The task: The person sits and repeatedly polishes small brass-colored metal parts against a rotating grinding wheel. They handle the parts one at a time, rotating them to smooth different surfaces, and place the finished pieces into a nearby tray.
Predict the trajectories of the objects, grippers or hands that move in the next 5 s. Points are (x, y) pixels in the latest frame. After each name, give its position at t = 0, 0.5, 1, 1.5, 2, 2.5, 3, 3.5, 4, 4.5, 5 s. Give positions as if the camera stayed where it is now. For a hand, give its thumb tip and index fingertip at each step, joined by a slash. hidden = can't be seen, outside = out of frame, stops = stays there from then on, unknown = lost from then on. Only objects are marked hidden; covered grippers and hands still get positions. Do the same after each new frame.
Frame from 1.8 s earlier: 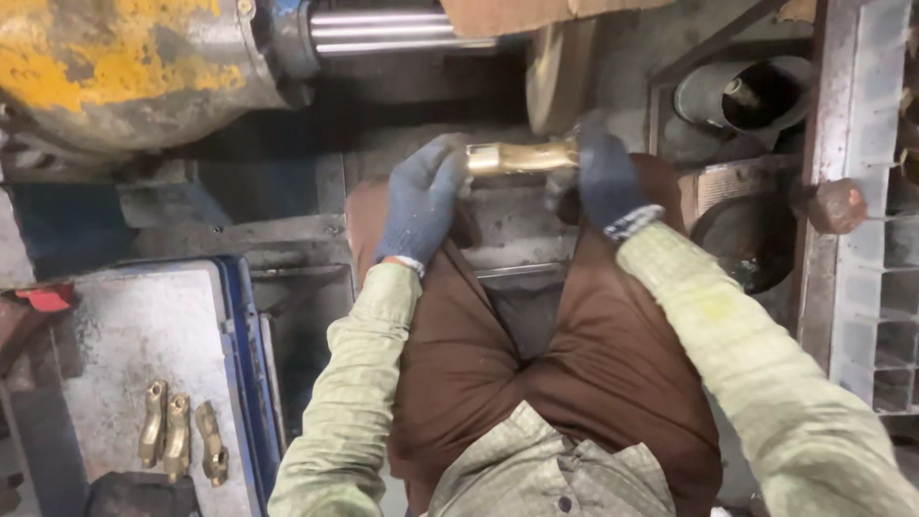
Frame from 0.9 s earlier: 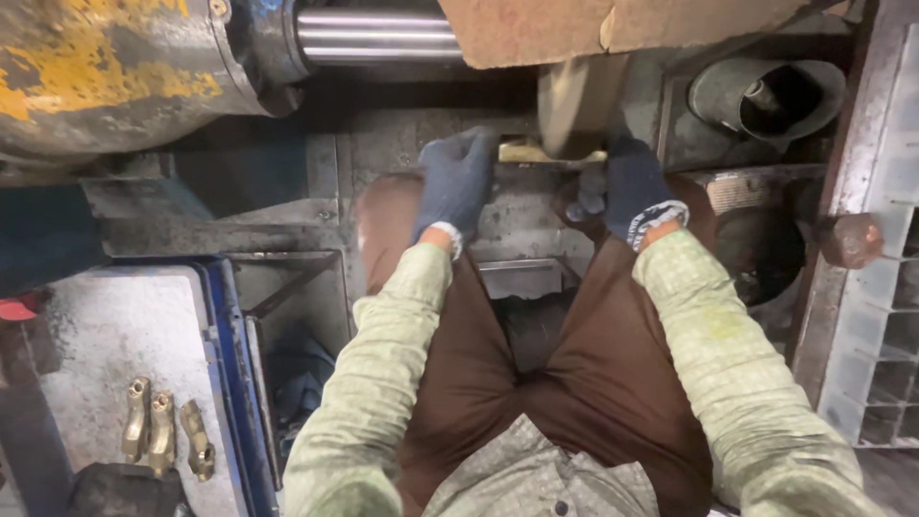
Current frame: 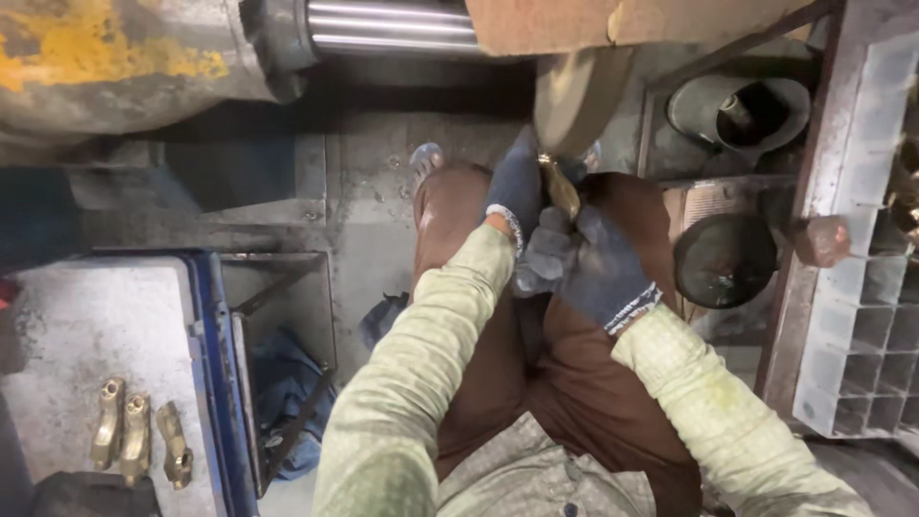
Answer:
brass tap body: (560, 187) (566, 157) (549, 162) (573, 207) (551, 144) (589, 297) (567, 188) (561, 162) (550, 165) (556, 235) (537, 146)
left hand: (532, 133)/(550, 138) (544, 138)/(543, 120) (538, 165)/(525, 151) (505, 194)/(515, 198) (499, 120)/(507, 152) (508, 208)/(540, 216) (515, 130)/(555, 135) (563, 149)/(547, 138) (543, 156)/(532, 137) (525, 238)/(516, 188) (446, 149)/(474, 137)
right hand: (546, 240)/(555, 226) (582, 164)/(564, 182) (569, 164)/(548, 198) (617, 218)/(630, 198) (594, 152)/(597, 124) (567, 297)/(558, 264) (602, 251)/(555, 257) (573, 232)/(563, 203) (521, 231)/(528, 218) (606, 286)/(608, 243) (589, 147)/(582, 130)

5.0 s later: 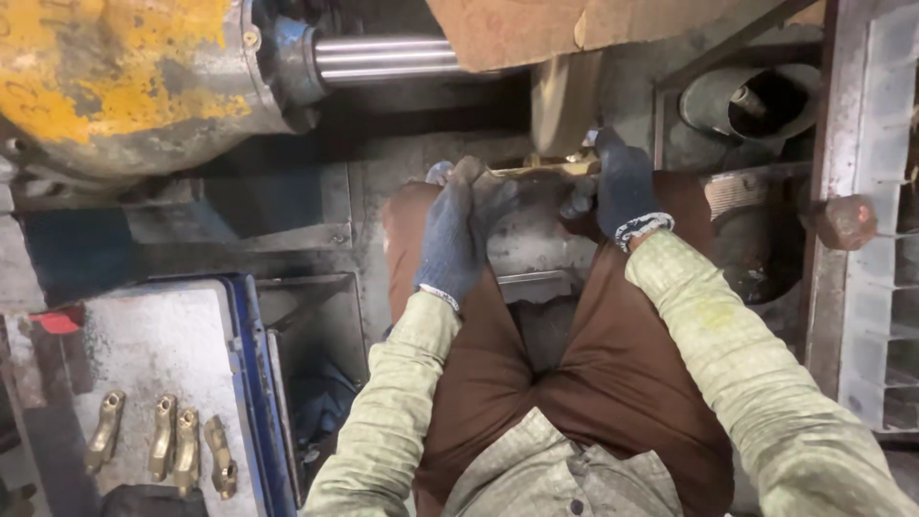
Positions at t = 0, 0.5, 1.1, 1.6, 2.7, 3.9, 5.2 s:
brass tap body: (543, 167) (561, 221) (855, 266) outside stops
brass tap body: (220, 455) (220, 455) (220, 455) (220, 455) (192, 431) (558, 198) (565, 209)
left hand: (454, 179)/(480, 164) (462, 187)/(483, 194) (489, 212)/(492, 206) (461, 255)/(458, 227) (214, 462)/(199, 455) (546, 183)/(563, 184) (549, 210)/(549, 183)
right hand: (596, 162)/(588, 146) (623, 227)/(624, 215) (892, 306)/(849, 300) (795, 276)/(757, 282) (557, 251)/(549, 246) (540, 220)/(552, 211) (547, 222)/(558, 202)

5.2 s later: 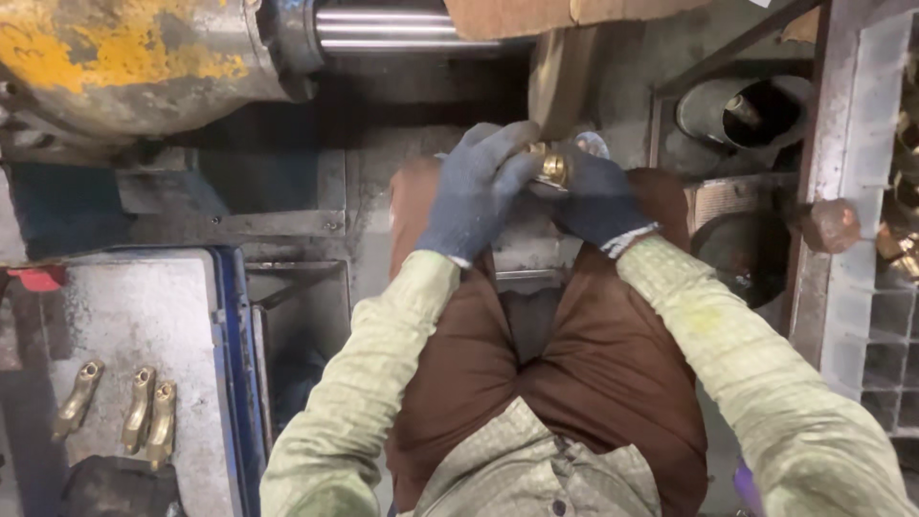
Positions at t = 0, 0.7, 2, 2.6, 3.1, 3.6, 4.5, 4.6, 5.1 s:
brass tap body: (549, 167) (523, 120) (553, 147) (590, 143) (573, 135) (565, 190) (543, 142) (542, 141) (561, 266)
left hand: (531, 157)/(532, 132) (505, 76)/(511, 99) (537, 152)/(551, 181) (533, 140)/(551, 154) (522, 118)/(534, 146) (566, 187)/(565, 175) (547, 151)/(540, 145) (548, 150)/(540, 145) (534, 200)/(568, 181)
right hand: (532, 186)/(543, 169) (535, 160)/(529, 182) (582, 80)/(594, 76) (628, 153)/(631, 148) (614, 155)/(621, 145) (573, 233)/(578, 227) (548, 167)/(549, 163) (543, 162)/(542, 155) (550, 317)/(577, 302)

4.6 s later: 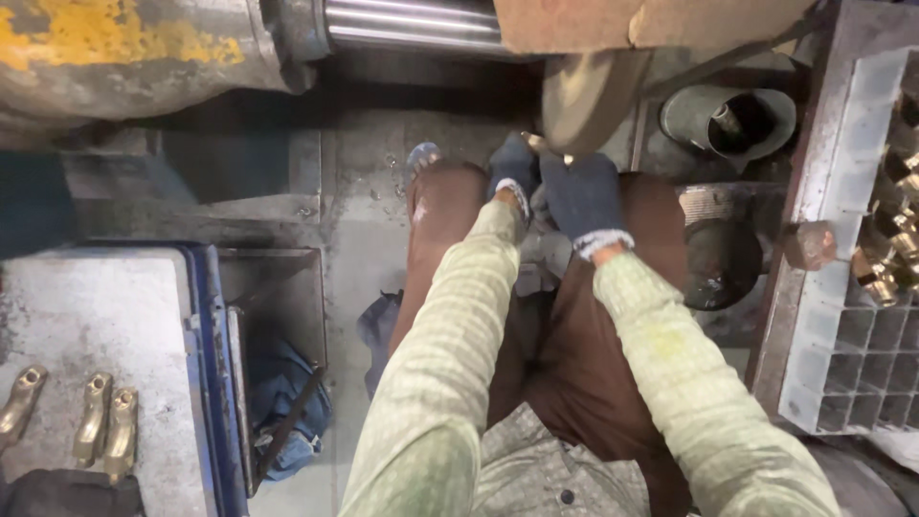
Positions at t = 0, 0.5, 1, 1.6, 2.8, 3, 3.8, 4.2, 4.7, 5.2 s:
brass tap body: (549, 149) (578, 283) (573, 222) (564, 178) (529, 152) (547, 157) (537, 145) (577, 164) (563, 193) (560, 165)
left hand: (541, 150)/(533, 144) (562, 227)/(590, 205) (574, 190)/(584, 179) (557, 179)/(553, 143) (483, 140)/(493, 146) (498, 133)/(499, 155) (491, 121)/(500, 145) (527, 137)/(536, 158) (553, 174)/(550, 149) (549, 142)/(541, 128)
right hand: (547, 170)/(546, 162) (556, 334)/(582, 318) (562, 308)/(551, 280) (548, 210)/(536, 200) (585, 147)/(586, 123) (597, 149)/(590, 146) (579, 181)/(576, 167) (611, 193)/(613, 154) (583, 226)/(567, 241) (584, 165)/(585, 188)

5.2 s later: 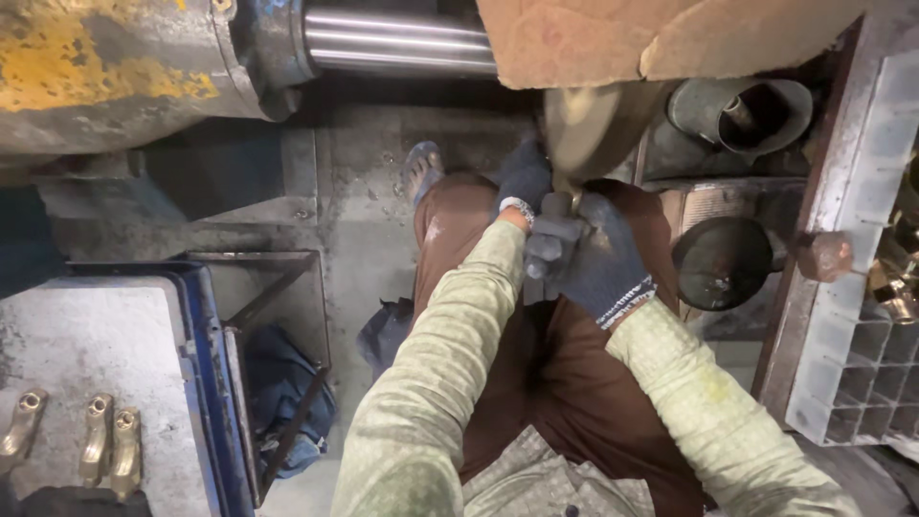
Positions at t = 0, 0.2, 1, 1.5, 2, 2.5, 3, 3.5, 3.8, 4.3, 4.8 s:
brass tap body: (564, 184) (568, 188) (578, 230) (558, 166) (578, 304) (572, 227) (570, 188) (571, 200) (577, 221) (563, 199) (547, 189)
left hand: (553, 150)/(545, 134) (548, 152)/(542, 138) (513, 228)/(513, 244) (510, 141)/(518, 162) (516, 256)/(549, 272) (543, 182)/(586, 196) (556, 179)/(541, 167) (537, 141)/(563, 155) (538, 160)/(534, 158) (471, 201)/(488, 173) (486, 167)/(503, 172)
right hand: (588, 198)/(589, 223) (586, 196)/(585, 221) (640, 231)/(634, 212) (608, 171)/(608, 147) (577, 334)/(573, 306) (602, 298)/(565, 304) (580, 249)/(564, 262) (542, 272)/(552, 269) (604, 264)/(577, 272) (614, 184)/(608, 172) (613, 192)/(596, 190)

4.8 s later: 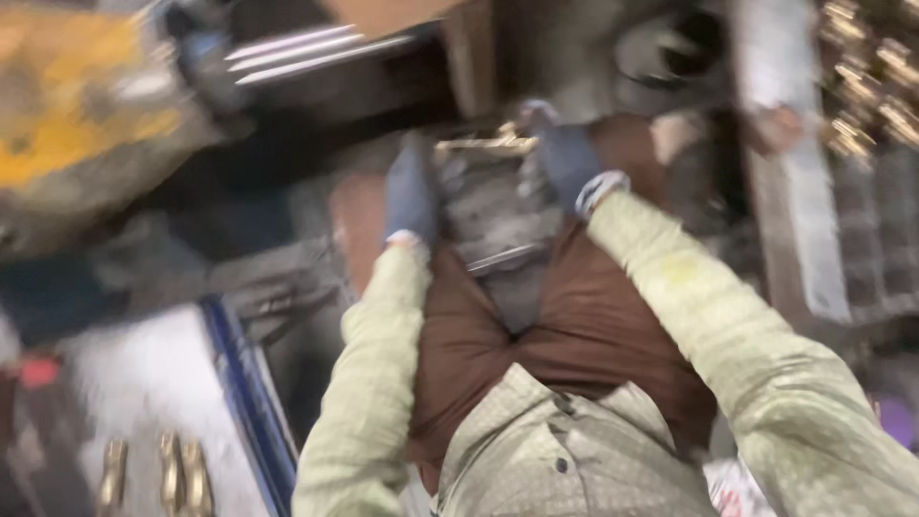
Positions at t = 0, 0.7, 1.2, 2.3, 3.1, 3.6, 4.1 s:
brass tap body: (485, 144) outside hidden hidden hidden hidden hidden
brass tap body: (197, 480) (197, 480) (197, 480) (197, 480) (197, 480) (197, 480) (184, 413)
left hand: (414, 131)/(438, 136) (428, 182)/(427, 176) (332, 267)/(325, 242) (251, 307)/(229, 299) (308, 228)/(296, 213) (326, 253)/(283, 217) (232, 389)/(183, 411)
right hand: (543, 127)/(531, 132) outside unknown

